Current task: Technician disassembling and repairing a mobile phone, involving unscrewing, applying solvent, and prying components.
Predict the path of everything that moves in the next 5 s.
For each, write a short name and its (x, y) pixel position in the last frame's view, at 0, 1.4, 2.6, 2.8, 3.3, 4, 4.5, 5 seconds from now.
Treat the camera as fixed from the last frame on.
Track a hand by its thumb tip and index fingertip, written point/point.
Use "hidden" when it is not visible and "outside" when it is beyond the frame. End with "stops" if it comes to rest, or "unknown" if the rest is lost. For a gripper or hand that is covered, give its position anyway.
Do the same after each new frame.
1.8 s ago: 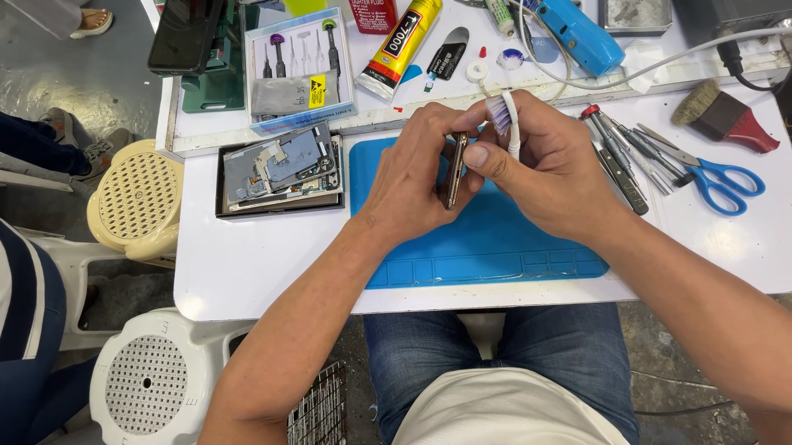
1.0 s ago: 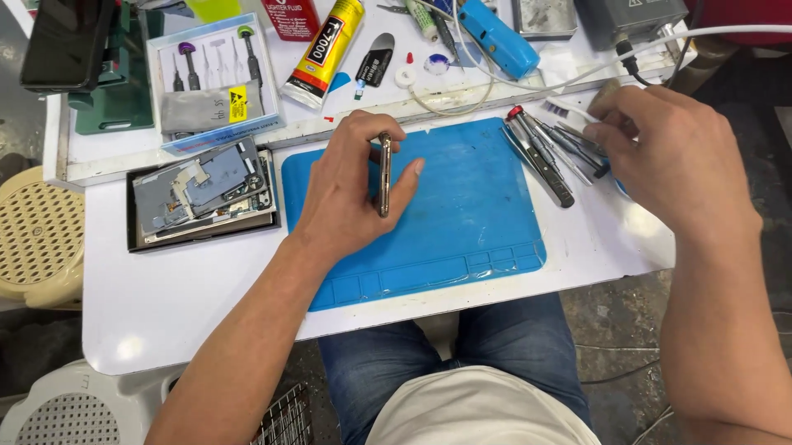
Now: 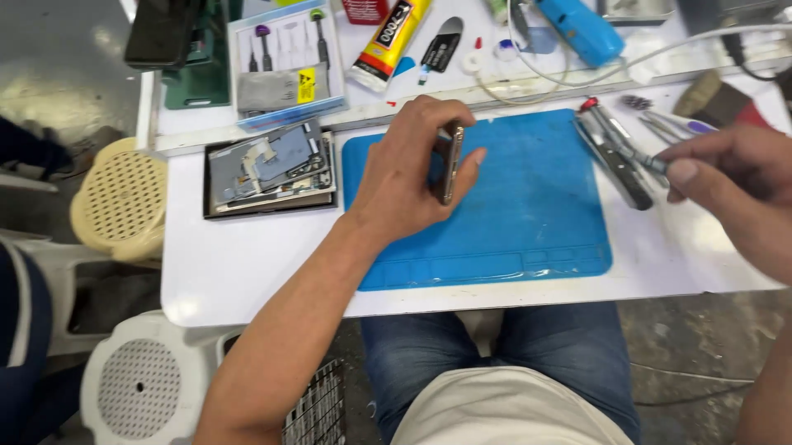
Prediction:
gold-edged smartphone: (448, 163) (447, 155) (480, 181) stops
gray precision screwdriver: (662, 168) (635, 198) (615, 227) (613, 224) (611, 219) (618, 222) stops
left hand: (483, 154)/(470, 124) (482, 150)/(474, 101) (490, 180)/(508, 154) (493, 178)/(508, 154) (492, 181)/(507, 155) (480, 182)/(505, 153) stops
right hand: (673, 166)/(670, 158) (648, 182)/(669, 196) (584, 242)/(582, 229) (585, 236)/(584, 225) (586, 232)/(580, 222) stops

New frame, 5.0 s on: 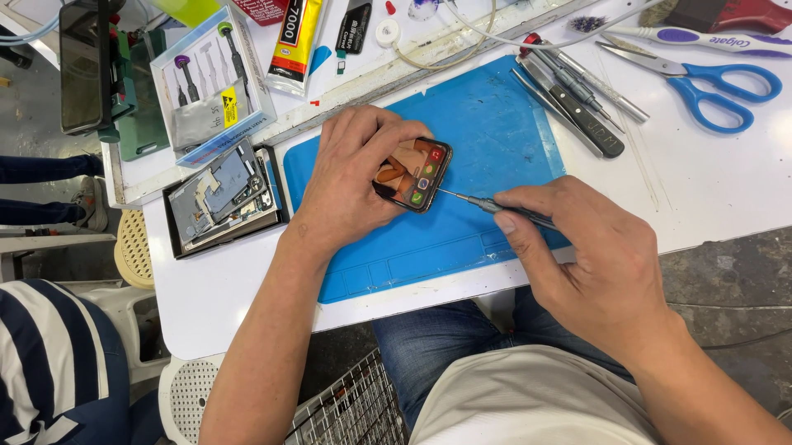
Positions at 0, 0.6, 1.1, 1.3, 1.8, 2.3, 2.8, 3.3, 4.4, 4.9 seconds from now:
gold-edged smartphone: (411, 172) (410, 174) (422, 204) stops
gray precision screwdriver: (507, 210) (508, 218) (523, 238) (525, 238) (529, 235) (526, 236) (519, 231) (515, 228) (522, 235) (510, 230)
left hand: (421, 174)/(428, 137) (430, 188)/(426, 140) (454, 248)/(436, 167) (458, 249)/(439, 167) (461, 247)/(444, 166) (461, 247)/(444, 166) (462, 248)/(451, 166) (462, 246)/(448, 166) (461, 250)/(447, 167) (460, 243)/(446, 165)
right hand: (505, 220)/(503, 197) (495, 216)/(480, 210) (520, 238)/(497, 231) (521, 240)/(497, 237) (522, 239)/(494, 231) (515, 241)/(494, 234) (499, 229)/(486, 233) (496, 225)/(484, 231) (508, 237)/(488, 227) (499, 221)/(477, 229)

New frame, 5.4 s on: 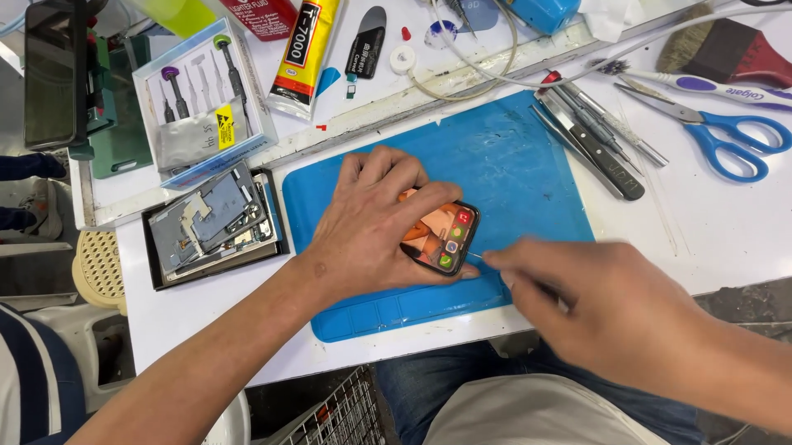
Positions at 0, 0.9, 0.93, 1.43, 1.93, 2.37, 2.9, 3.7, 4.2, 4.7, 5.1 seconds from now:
right hand: (516, 280)/(487, 276) (513, 259)/(492, 258) (511, 257)/(493, 260) (539, 283)/(495, 262) (527, 275)/(508, 271) (509, 257)/(499, 280) (526, 276)/(513, 278) (503, 269)/(489, 271) (519, 287)/(513, 257) (510, 269)/(485, 271) (540, 279)/(530, 289)

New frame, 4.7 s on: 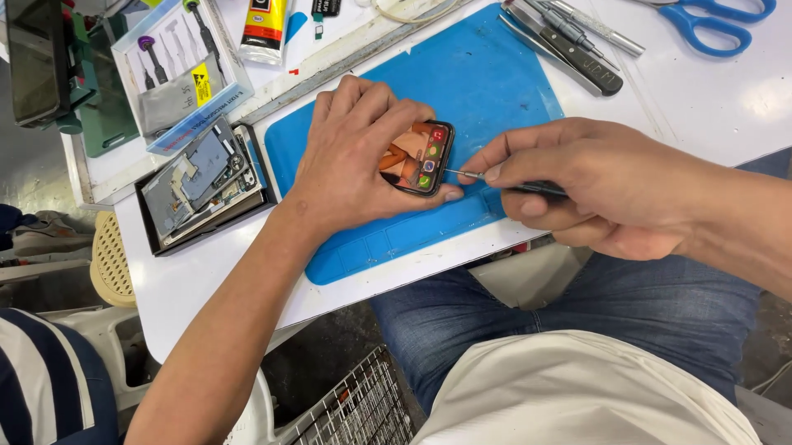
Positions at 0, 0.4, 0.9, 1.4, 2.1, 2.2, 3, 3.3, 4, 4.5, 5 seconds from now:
gold-edged smartphone: (415, 156) (410, 160) (413, 153) (409, 151) (379, 159) (376, 165) (363, 163) (358, 163) (359, 165) (362, 165) (388, 148)
gray precision screwdriver: (510, 183) (497, 187) (506, 174) (498, 177) (450, 151) (445, 134) (418, 131) (412, 131) (413, 132) (415, 132) (529, 152)
left hand: (460, 206)/(431, 116) (458, 205)/(429, 118) (459, 204)/(430, 115) (458, 203)/(428, 116) (433, 185)/(407, 107) (434, 197)/(391, 105) (428, 195)/(386, 105) (428, 194)/(384, 103) (430, 200)/(389, 95) (431, 201)/(390, 103) (438, 190)/(419, 101)
right hand: (490, 173)/(467, 183) (525, 184)/(514, 194) (506, 172)/(486, 178) (539, 182)/(483, 164) (400, 171)/(390, 111) (396, 147)/(381, 109) (372, 140)/(362, 106) (366, 142)/(355, 105) (368, 143)/(354, 112) (372, 141)/(357, 111) (526, 176)/(490, 98)

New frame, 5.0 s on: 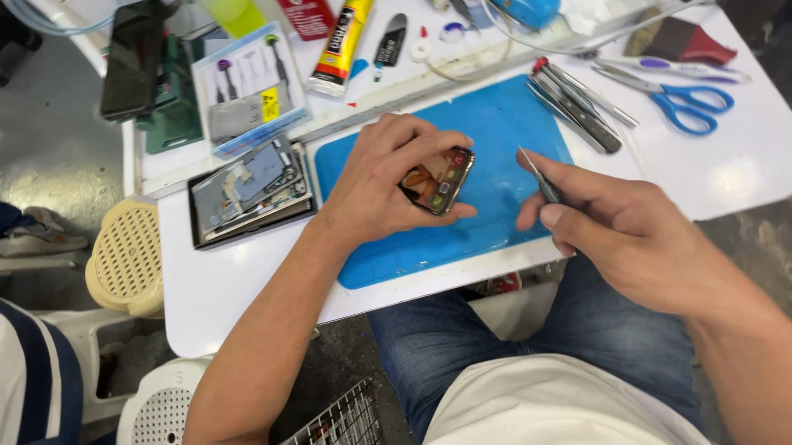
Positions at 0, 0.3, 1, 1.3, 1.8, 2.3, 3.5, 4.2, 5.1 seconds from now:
gold-edged smartphone: (437, 178) (451, 184) stops
gray precision screwdriver: (552, 194) (574, 218) (553, 209) (551, 208) (547, 210) (545, 211) (583, 167) (551, 207) (546, 210)
left hand: (473, 217)/(469, 145) (480, 226)/(480, 156) (481, 226)/(478, 156) (480, 228)/(478, 158) (481, 228)/(479, 159) (480, 228)/(478, 159) (478, 229)/(474, 160) stops
right hand: (550, 213)/(523, 150) (568, 237)/(553, 202) (547, 214)/(543, 197) (544, 214)/(541, 199) (540, 218)/(538, 201) (538, 220)/(537, 198) (593, 151)/(617, 186) (549, 215)/(548, 199) (542, 221)/(539, 200)

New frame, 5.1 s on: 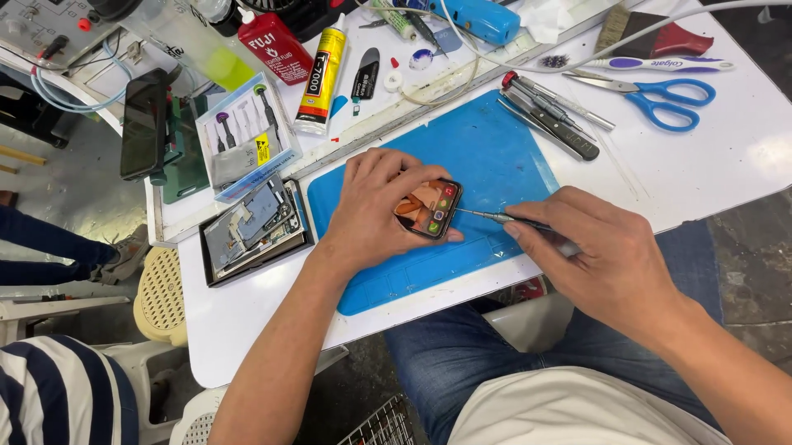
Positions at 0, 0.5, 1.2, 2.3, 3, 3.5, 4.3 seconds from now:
right hand: (515, 233)/(509, 212) (512, 232)/(506, 214) (513, 237)/(502, 215) (509, 244)/(507, 206) (510, 242)/(519, 216) (510, 249)/(526, 226) (509, 250)/(523, 215)

